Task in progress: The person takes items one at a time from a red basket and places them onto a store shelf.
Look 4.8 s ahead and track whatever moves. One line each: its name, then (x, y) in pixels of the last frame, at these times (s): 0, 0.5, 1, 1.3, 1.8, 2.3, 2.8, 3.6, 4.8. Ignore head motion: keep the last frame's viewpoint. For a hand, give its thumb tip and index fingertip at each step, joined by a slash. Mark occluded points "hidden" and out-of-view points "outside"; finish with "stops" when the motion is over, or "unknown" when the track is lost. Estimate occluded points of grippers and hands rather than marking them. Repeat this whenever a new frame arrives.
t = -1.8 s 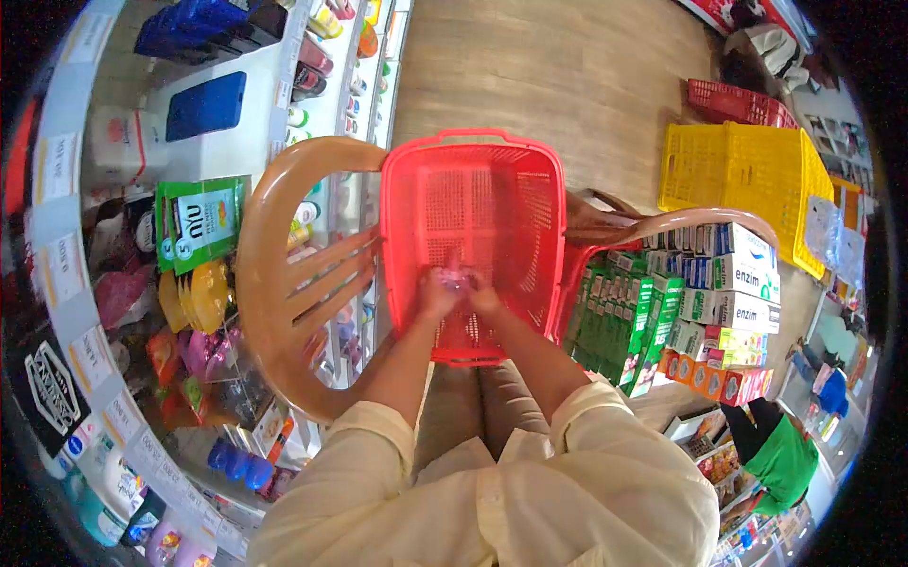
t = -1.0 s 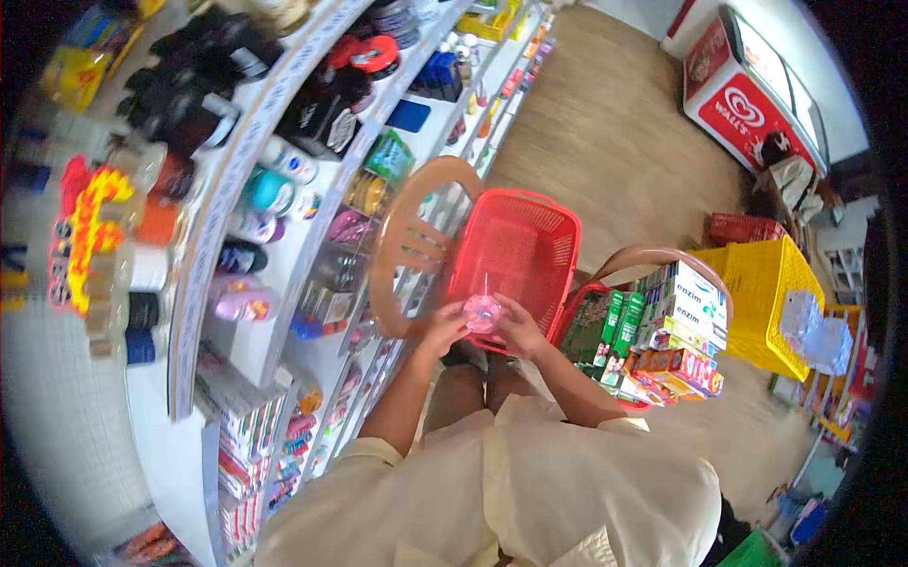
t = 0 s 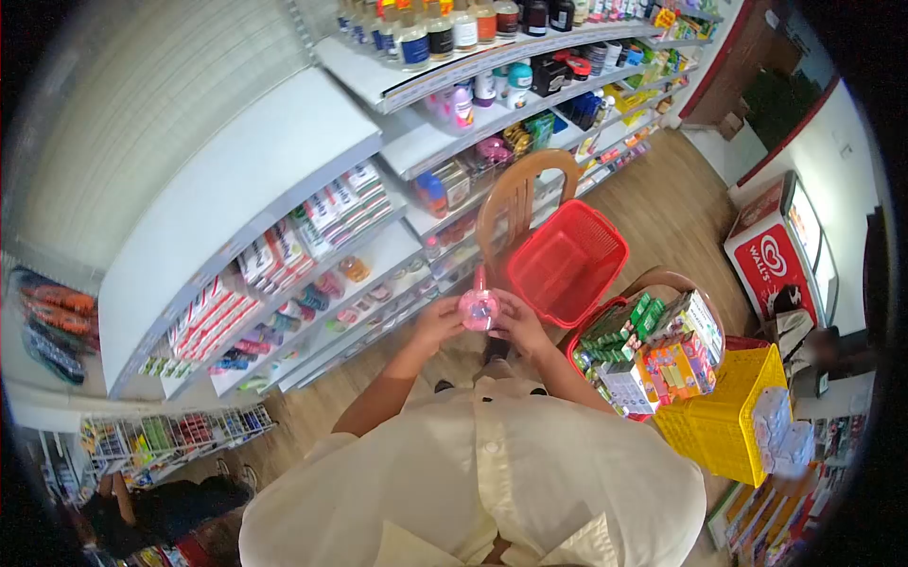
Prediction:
round pink bottle: (478, 308) (424, 358) (413, 374) (422, 375) (415, 389) (388, 403) (327, 445) (263, 488) (226, 419)
left hand: (466, 309)/(469, 299) (411, 365)/(415, 352) (399, 383)/(400, 368) (408, 387)/(404, 372) (406, 406)/(396, 392) (379, 422)/(373, 411) (318, 459)/(318, 449) (256, 502)/(259, 488) (219, 430)/(222, 423)
right hand: (496, 311)/(494, 292) (444, 360)/(440, 334) (434, 373)/(425, 349) (443, 373)/(429, 348) (435, 381)/(417, 362) (404, 394)/(390, 383) (339, 439)/(332, 427) (269, 486)/(269, 477) (228, 410)/(231, 404)

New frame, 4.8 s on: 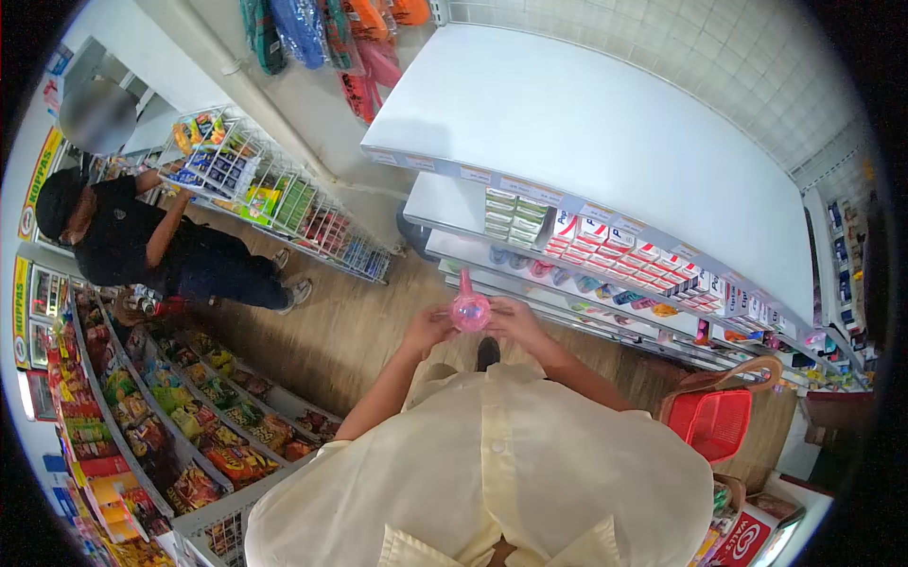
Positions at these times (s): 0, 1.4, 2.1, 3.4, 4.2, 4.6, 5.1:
round pink bottle: (470, 310) (453, 248) (457, 253) stops
left hand: (454, 316)/(455, 307) (447, 245)/(448, 240) (452, 248)/(448, 243) (469, 271)/(469, 258) (486, 272)/(489, 247) (485, 277)/(485, 254) (502, 284)/(505, 256)
right hand: (490, 310)/(488, 301) (470, 250)/(478, 246) (480, 257)/(486, 250) (489, 267)/(499, 265) (496, 267)/(509, 257) (494, 272)/(508, 261) (509, 280)/(530, 265)

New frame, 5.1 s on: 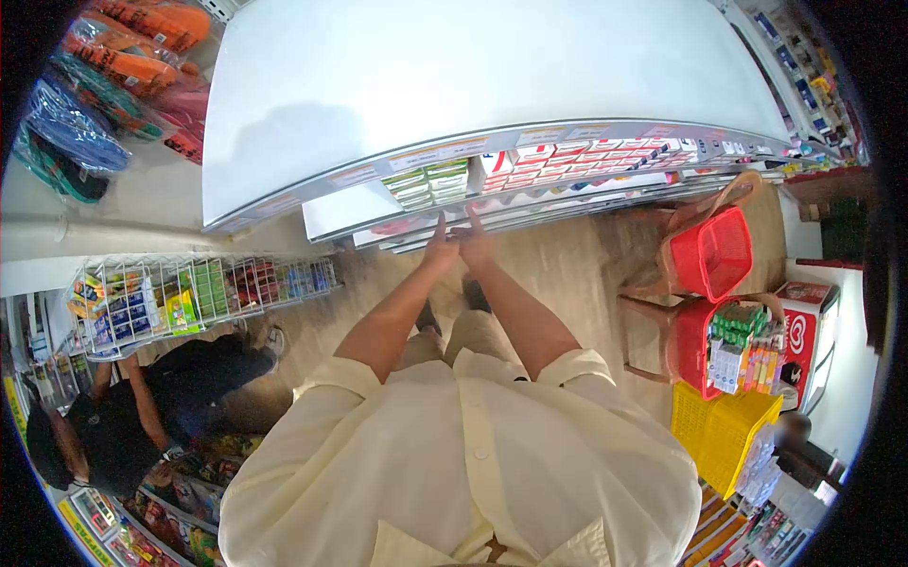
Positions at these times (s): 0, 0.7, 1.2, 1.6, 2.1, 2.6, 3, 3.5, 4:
left hand: (451, 235)/(438, 206) (466, 230)/(439, 209) (486, 236)/(465, 207) (490, 225)/(466, 200) (485, 265)/(478, 244) (434, 323)/(433, 315) (443, 310)/(441, 304) (419, 345)/(414, 333) (430, 412)/(431, 404)
right hand: (456, 229)/(469, 202) (456, 234)/(467, 201) (483, 230)/(491, 205) (485, 225)/(493, 196) (511, 214)/(525, 200) (505, 200)/(516, 197) (506, 201)/(520, 191) (554, 338)/(559, 321) (540, 380)/(541, 364)

